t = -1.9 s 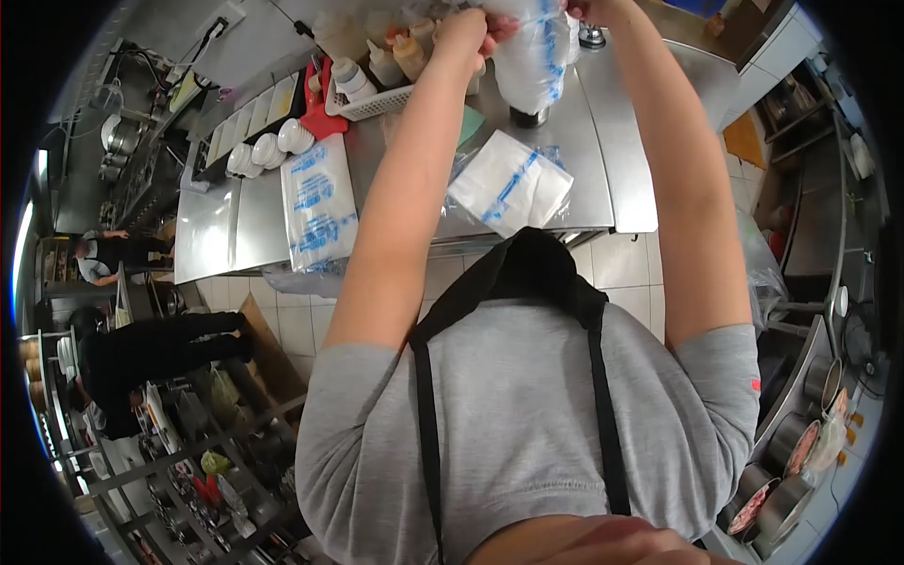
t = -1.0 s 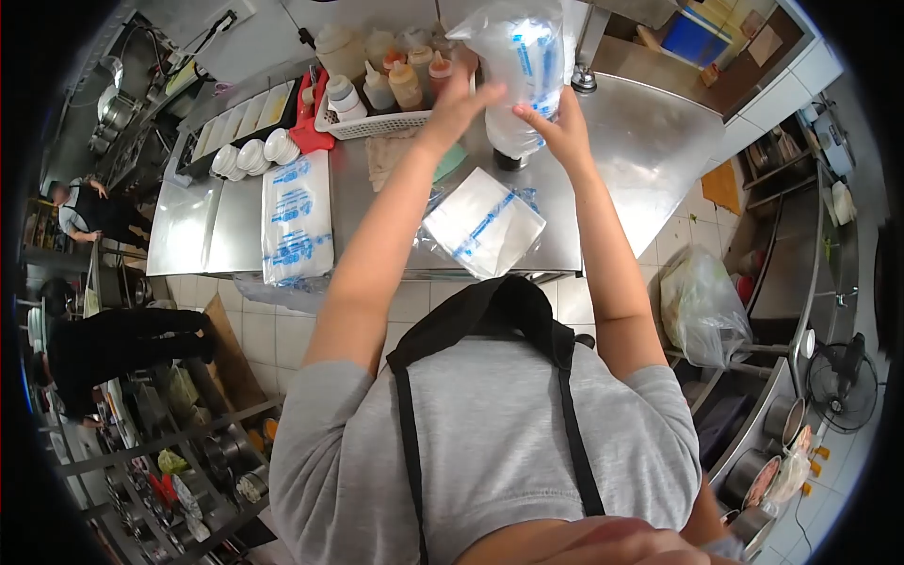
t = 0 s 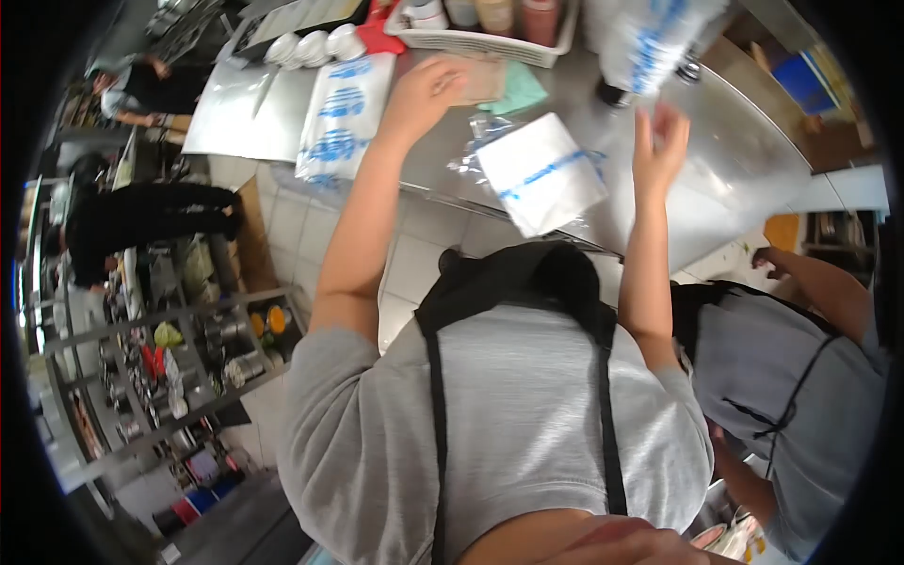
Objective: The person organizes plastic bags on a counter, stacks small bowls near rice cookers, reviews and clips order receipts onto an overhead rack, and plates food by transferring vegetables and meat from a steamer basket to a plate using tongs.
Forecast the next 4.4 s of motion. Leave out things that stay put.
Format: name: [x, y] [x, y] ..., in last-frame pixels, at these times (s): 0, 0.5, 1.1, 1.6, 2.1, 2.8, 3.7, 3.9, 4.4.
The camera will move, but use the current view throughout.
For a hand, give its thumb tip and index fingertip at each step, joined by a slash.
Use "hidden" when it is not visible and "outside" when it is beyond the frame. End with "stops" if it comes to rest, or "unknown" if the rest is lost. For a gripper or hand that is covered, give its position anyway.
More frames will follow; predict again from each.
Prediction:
folded white bags with blue stripe: [541, 174] [532, 176] [563, 219] [552, 237] [614, 229] [558, 179] [443, 174] [413, 143] [325, 132]
clear plastic wrapper with blue print: [480, 145] [472, 137] [457, 130] [464, 126] [471, 128] [430, 127] [391, 182] [368, 161] [323, 138]
left hand: [465, 80]/[464, 66] [473, 156]/[472, 132] [431, 136]/[414, 87] [521, 197]/[524, 192] [532, 152]/[524, 149] [489, 142]/[495, 135] [434, 240]/[441, 230] [350, 220]/[354, 202] [291, 128]/[309, 137]
right hand: [635, 111]/[656, 105] [578, 183]/[589, 174] [613, 223]/[616, 215] [580, 248]/[583, 235] [634, 260]/[637, 240] [586, 203]/[579, 185] [531, 172]/[495, 173] [424, 154]/[430, 130] [350, 130]/[365, 112]

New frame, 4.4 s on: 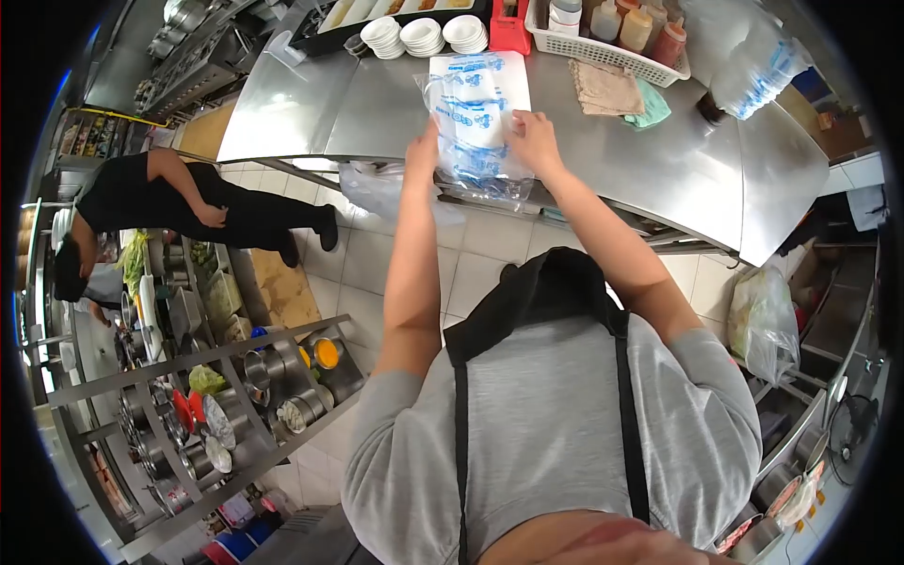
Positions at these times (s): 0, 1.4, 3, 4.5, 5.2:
folded white bags with blue stripe: [470, 124] [521, 335] hidden hidden hidden
clear plastic wrapper with blue print: [472, 130] [523, 336] hidden hidden hidden
large flat pack of white bags: [487, 92] [524, 337] hidden hidden hidden
left hand: [434, 113]/[438, 130] [524, 355]/[515, 345] [742, 338]/[738, 332] unknown
right hand: [505, 125]/[517, 108] [597, 227]/[597, 224] [625, 327]/[624, 325] [788, 307]/[786, 306] [855, 219]/[854, 219]

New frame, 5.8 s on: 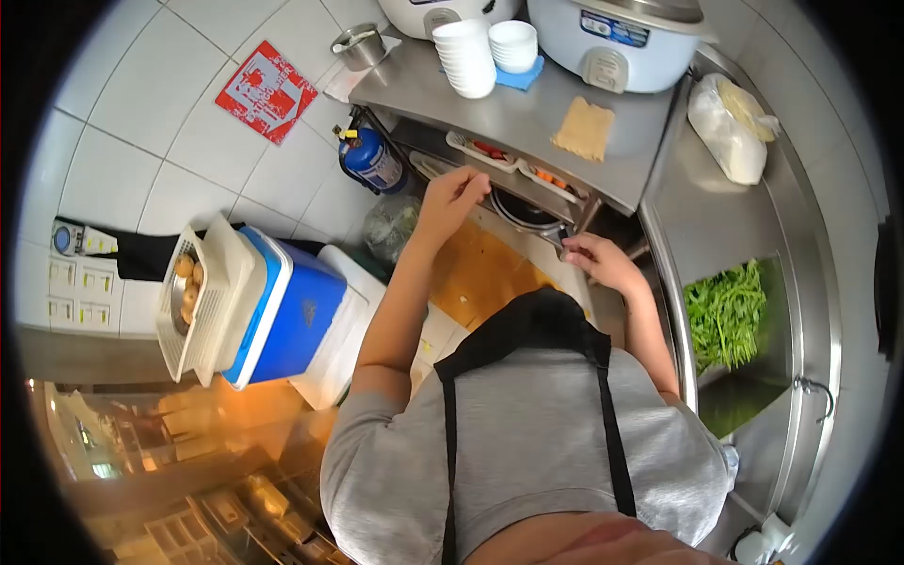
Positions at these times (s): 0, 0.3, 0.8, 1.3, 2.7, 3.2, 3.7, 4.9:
stack of small white bowls: [465, 51] [465, 51] [465, 49] [450, 7] [453, 11] [453, 11] [458, 10] [461, 18]
stack of small white bowls: [472, 81] [472, 81] [472, 81] [472, 81] [495, 27] [496, 16] [492, 15] [511, 24]
stack of small white bowls: hidden hidden [446, 19] [446, 19] [446, 19] [446, 19] [454, 29] [458, 37]
left hand: [481, 178]/[480, 189] [443, 76]/[447, 86] [432, 38]/[448, 40] [425, 7]/[430, 6] [468, 36]/[466, 11] [488, 39]/[477, 18] [473, 44]/[446, 13] [474, 49]/[451, 31]
right hand: [570, 252]/[569, 239] [509, 83]/[516, 59] [456, 59]/[472, 29] [439, 23]/outside [512, 30]/[523, 33] [520, 10]/[532, 24] [492, 20]/[501, 11] [493, 50]/[537, 38]

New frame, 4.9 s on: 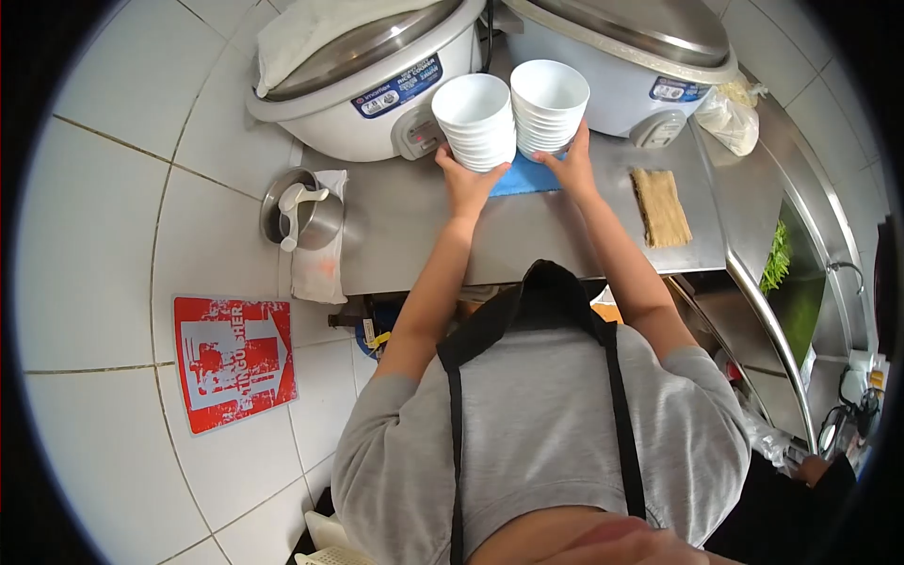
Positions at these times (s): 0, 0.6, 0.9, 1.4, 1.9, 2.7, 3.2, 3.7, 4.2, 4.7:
stack of small white bowls: [548, 106] [528, 87] [530, 91] [530, 91] [530, 91] [521, 78] [517, 89] [517, 89] [515, 85] [509, 85]
blue cloth: [523, 177] [523, 177] [520, 175] [548, 166] [534, 166] stops
black power cord with plug: hidden hidden hidden [482, 57] hidden hidden [462, 68] [507, 51] stops
left hand: [508, 162]/[449, 141] [509, 161]/[445, 139] [504, 165]/[439, 134] [506, 162]/[443, 137] [509, 169]/[445, 143] [509, 173]/[445, 141] stops
right hand: [534, 153]/[579, 114] [520, 134]/[552, 90] [522, 145]/[556, 113] [499, 183]/[514, 136] [531, 149]/[560, 121] [526, 88]/[544, 60] [467, 33]/[464, 29] [550, 92]/[553, 79] [503, 128]/[544, 87] [507, 130]/[541, 83]

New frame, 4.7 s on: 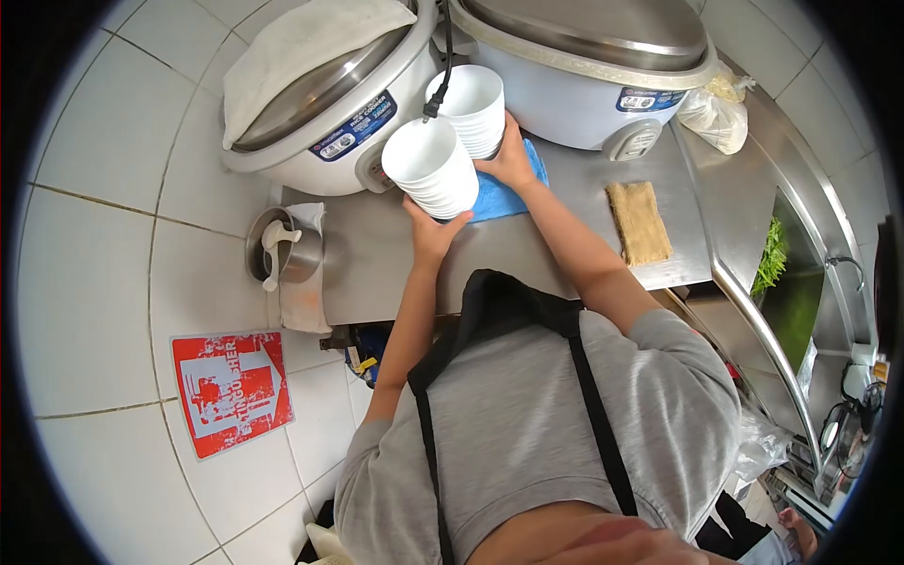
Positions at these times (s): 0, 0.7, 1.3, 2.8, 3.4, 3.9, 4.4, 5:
stack of small white bowls: [431, 167] [430, 166] [435, 168] [512, 153] [495, 150] [424, 181] [433, 179] [433, 179]
stack of small white bowls: [448, 201] [448, 199] [450, 201] [515, 190] [513, 176] stops
steel rice cooker lid: [319, 79] [319, 79] [319, 79] [319, 79] [319, 79] [319, 79] [319, 79] [295, 75]
white towel: [299, 54] [299, 54] [299, 54] [299, 54] [299, 54] [299, 54] [299, 54] [279, 58]
left hand: [471, 208]/[415, 180] [458, 210]/[412, 173] [397, 158]/[419, 148] [487, 133]/[442, 122] [450, 152]/[472, 133] [411, 189]/[409, 167] [425, 233]/[412, 215] [407, 288]/[387, 276]
right hand: [469, 158]/[501, 104] [461, 155]/[498, 102] [464, 160]/[493, 104] [508, 209]/[549, 143] [501, 192]/[536, 115] [427, 220]/[464, 157] [346, 127]/[318, 99] [265, 41]/[259, 31]

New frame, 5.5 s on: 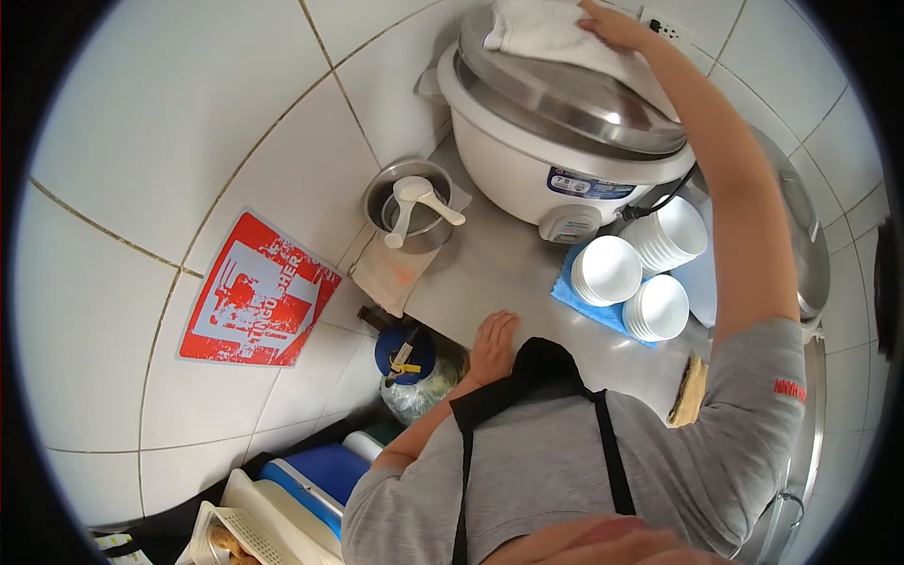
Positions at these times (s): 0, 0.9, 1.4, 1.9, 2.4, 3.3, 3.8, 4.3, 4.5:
steel rice cooker lid: [576, 78] [779, 345] hidden hidden hidden hidden hidden hidden hidden
white towel: [572, 40] [812, 321] hidden hidden hidden hidden hidden hidden hidden
left hand: [514, 339]/[517, 316] [648, 528]/[648, 529] [624, 510]/[625, 500] outside outside unknown
right hand: [580, 27]/[583, 11] [619, 552]/[620, 553] outside outside unknown

